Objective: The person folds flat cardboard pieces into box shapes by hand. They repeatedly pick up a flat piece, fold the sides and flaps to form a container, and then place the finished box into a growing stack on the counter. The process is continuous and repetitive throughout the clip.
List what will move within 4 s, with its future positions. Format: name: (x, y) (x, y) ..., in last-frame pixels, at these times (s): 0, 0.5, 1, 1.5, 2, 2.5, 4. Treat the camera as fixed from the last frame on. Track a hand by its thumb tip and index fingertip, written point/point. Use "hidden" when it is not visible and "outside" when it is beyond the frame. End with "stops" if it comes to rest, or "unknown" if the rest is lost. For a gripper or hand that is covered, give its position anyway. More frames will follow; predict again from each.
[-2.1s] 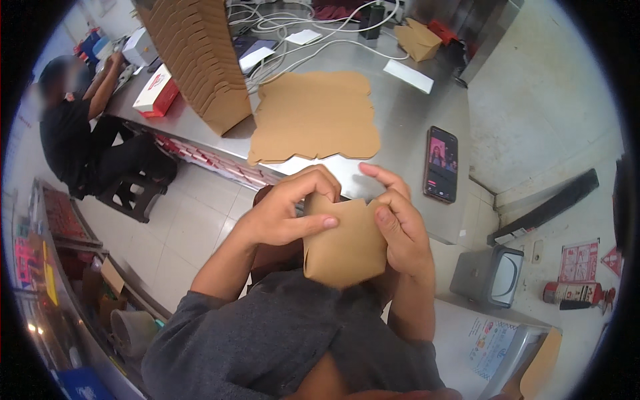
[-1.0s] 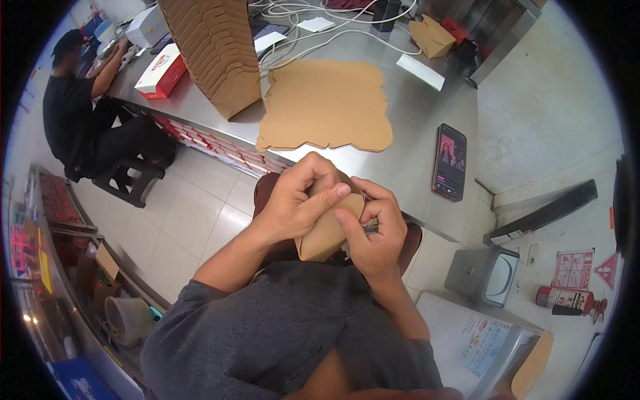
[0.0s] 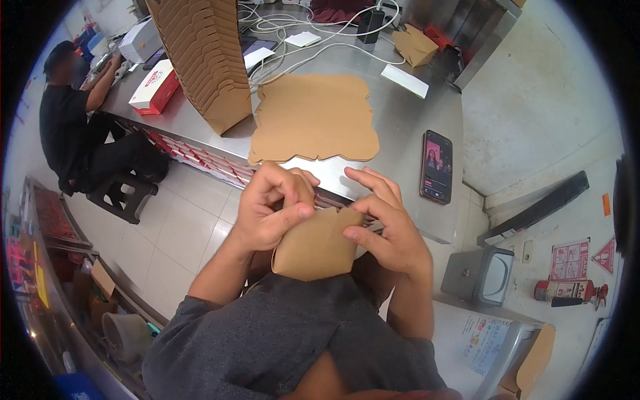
brown cardboard box: (315, 245) (333, 251) (330, 217) (329, 223) (316, 240) (332, 227) (311, 249)
left hand: (313, 215)/(297, 192) (346, 225)/(342, 214) (330, 191)/(324, 169) (325, 197)/(325, 186) (307, 211)/(310, 205) (334, 194)/(335, 179) (314, 252)/(320, 237)
right hand: (346, 236)/(351, 216) (353, 208)/(348, 208) (336, 202)/(342, 179) (344, 208)/(346, 187) (450, 183)/(451, 172) (341, 206)/(340, 175) (328, 236)/(334, 220)

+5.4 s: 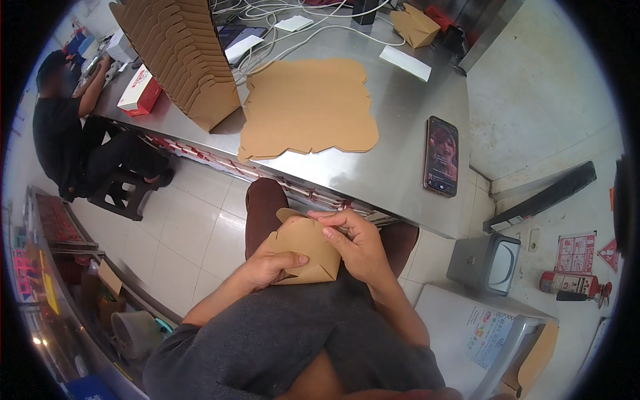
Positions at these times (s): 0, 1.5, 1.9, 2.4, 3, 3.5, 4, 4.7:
brown cardboard box: (305, 248) (321, 178) (281, 164) (224, 164) (175, 192) (195, 170) (196, 186) (185, 217)
stack of nested cardboard boxes: (182, 60) (182, 60) (182, 60) (182, 60) (188, 47) (203, 55) (209, 74) (241, 134)
left hand: (307, 260)/(313, 226) (297, 222)/(288, 162) (247, 185)/(275, 151) (193, 194)/(226, 150) (167, 222)/(173, 186) (184, 194)/(181, 155) (188, 196)/(170, 148) (230, 247)/(152, 171)
right hand: (325, 229)/(320, 224) (350, 233)/(356, 179) (460, 174)/(460, 163) (324, 100)/(370, 50) (188, 78)/(250, 23) (221, 116)/(276, 30) (235, 153)/(262, 70) (366, 154)/(334, 79)

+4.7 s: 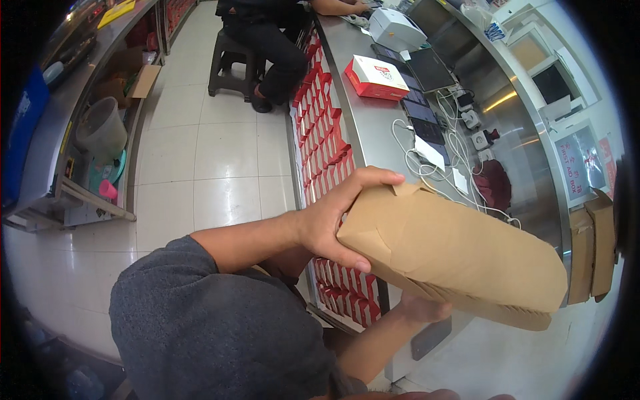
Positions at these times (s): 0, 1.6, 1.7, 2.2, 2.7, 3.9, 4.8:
stack of nested cardboard boxes: (455, 255) (456, 183) (459, 182) (469, 176) (479, 166) (462, 147) (462, 147)
left hand: (364, 272)/(398, 182) (326, 155)/(363, 159) (343, 150)/(378, 159) (366, 151)/(404, 172) (369, 155)/(382, 151) (386, 255)/(409, 243) (405, 228)/(406, 227)
right hand: (443, 306)/(465, 259) (387, 204)/(455, 209) (427, 207)/(474, 213) (487, 212)/(497, 206) (444, 181)/(506, 198) (453, 323)/(457, 316) (417, 328)/(426, 321)

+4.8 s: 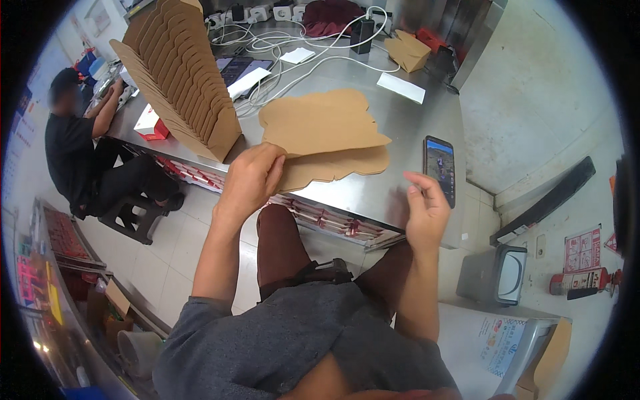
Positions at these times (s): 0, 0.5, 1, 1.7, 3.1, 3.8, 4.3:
foldable brown cardboard box blank: (322, 124) (336, 197) (280, 143) (283, 131) (312, 166) (290, 130) (299, 152)
left hand: (280, 158)/(279, 156) (263, 172)/(254, 171) (291, 227)/(296, 177) (289, 167)/(291, 154) (253, 138)/(294, 131) (296, 158)/(315, 136) (326, 172)/(349, 163)
right hand: (411, 191)/(411, 176) (387, 200)/(397, 172) (329, 201)/(319, 170) (401, 189)/(397, 169) (405, 191)/(397, 167) (353, 194)/(344, 170) (354, 195)/(354, 170)

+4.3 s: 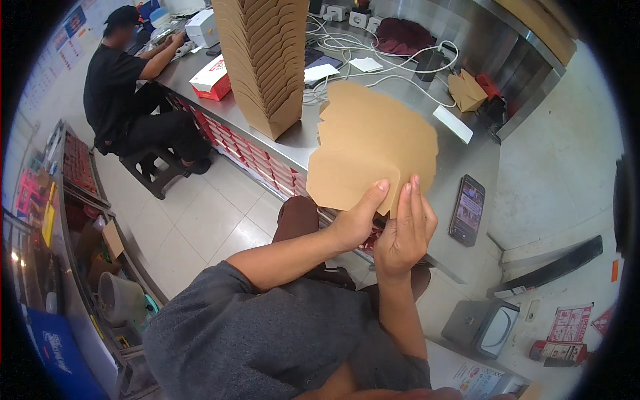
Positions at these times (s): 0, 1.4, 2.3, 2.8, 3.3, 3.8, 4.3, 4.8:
foldable brown cardboard box blank: (372, 150) (377, 150) (357, 134) (372, 144) (378, 144) (376, 148) (387, 152) (387, 157)
left hand: (378, 178)/(398, 177) (368, 196)/(385, 168) (376, 194)/(387, 166) (362, 185)/(372, 158) (372, 188)/(378, 169) (374, 199)/(381, 174) (380, 197)/(386, 180) (376, 197)/(382, 177)
right hand: (397, 207)/(405, 184) (406, 201)/(434, 189) (399, 195)/(424, 165) (400, 197)/(430, 175) (388, 202)/(410, 197) (382, 200)/(413, 188) (403, 200)/(415, 200) (400, 198)/(412, 195)

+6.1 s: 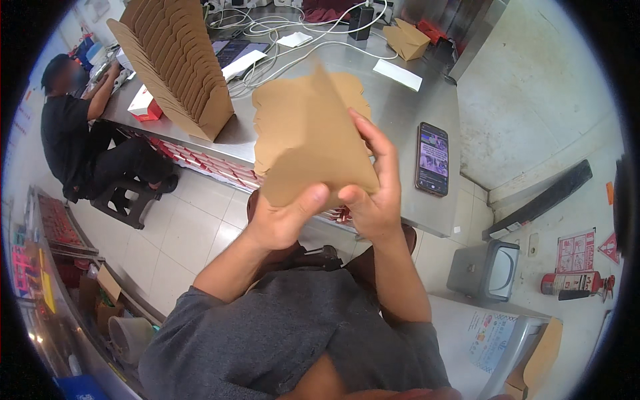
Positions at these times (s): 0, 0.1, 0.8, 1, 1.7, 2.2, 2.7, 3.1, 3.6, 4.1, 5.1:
foldable brown cardboard box blank: (322, 150) (324, 148) (339, 216) (323, 225) (325, 220) (323, 233) (300, 216) (288, 217) (298, 213) (281, 226) (299, 248)
left hand: (322, 191)/(327, 155) (329, 199)/(337, 165) (297, 270)/(304, 259) (278, 279)/(284, 264) (327, 193)/(337, 162) (348, 208)/(350, 192) (306, 200)/(294, 183) (299, 204)/(279, 176) (231, 212)/(216, 112) (277, 224)/(283, 197) (305, 256)/(306, 229)
right hand: (348, 187)/(357, 125) (361, 188)/(359, 117) (354, 244)/(392, 147) (347, 243)/(359, 199) (379, 186)/(371, 193) (361, 190)/(355, 196) (302, 224)/(315, 178) (313, 220)/(311, 189) (340, 210)/(331, 172) (313, 203)/(302, 176) (314, 231)/(324, 213)

